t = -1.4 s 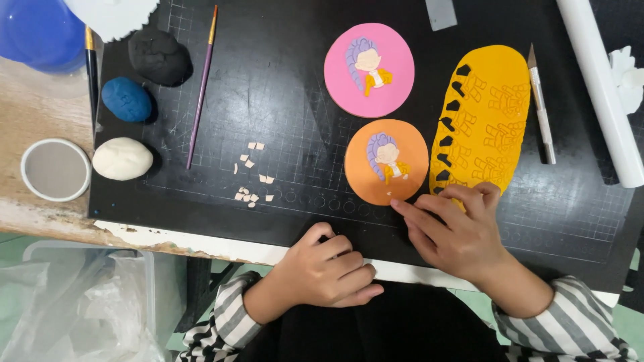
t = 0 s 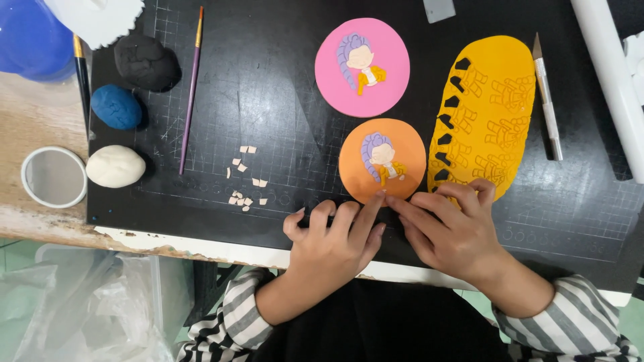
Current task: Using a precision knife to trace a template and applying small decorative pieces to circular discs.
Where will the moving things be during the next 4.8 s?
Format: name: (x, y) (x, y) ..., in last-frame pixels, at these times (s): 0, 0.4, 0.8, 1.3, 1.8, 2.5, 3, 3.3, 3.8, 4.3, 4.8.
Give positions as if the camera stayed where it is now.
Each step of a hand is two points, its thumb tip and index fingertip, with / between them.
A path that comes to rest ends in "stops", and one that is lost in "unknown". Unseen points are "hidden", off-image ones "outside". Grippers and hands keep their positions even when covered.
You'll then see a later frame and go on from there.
left hand: (378, 220)/(376, 191) (380, 222)/(376, 192) (378, 222)/(375, 190) (377, 227)/(370, 198) (376, 225)/(376, 190) (374, 227)/(377, 189) (369, 228)/(370, 194) (378, 243)/(380, 227) (194, 213)/(215, 193) (201, 209)/(224, 187) (200, 208)/(222, 186)
right hand: (405, 212)/(391, 200) (402, 208)/(390, 196) (402, 208)/(389, 195) (404, 209)/(390, 196) (403, 207)/(390, 195) (403, 207)/(391, 193) (403, 206)/(391, 193) (403, 208)/(391, 197) (421, 206)/(408, 200) (422, 206)/(408, 200) (435, 206)/(420, 196)

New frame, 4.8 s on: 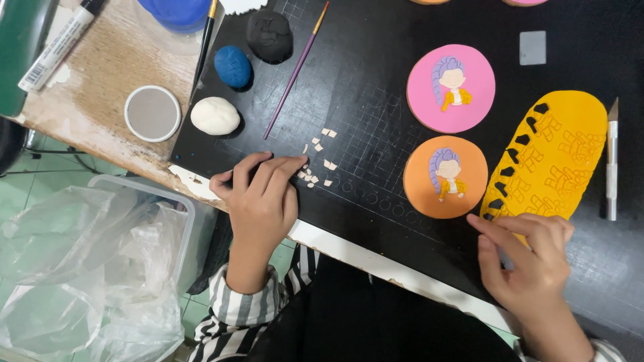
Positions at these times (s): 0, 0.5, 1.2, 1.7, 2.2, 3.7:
left hand: (277, 176)/(301, 162) (305, 187)/(304, 187) (302, 189)/(303, 189) (293, 181)/(293, 183) (256, 191)/(285, 179) (249, 171)/(299, 161)
right hand: (488, 233)/(475, 220) (458, 212)/(456, 192) (463, 215)/(457, 202) (466, 211)/(457, 199) (485, 201)/(480, 188) (493, 203)/(486, 190)

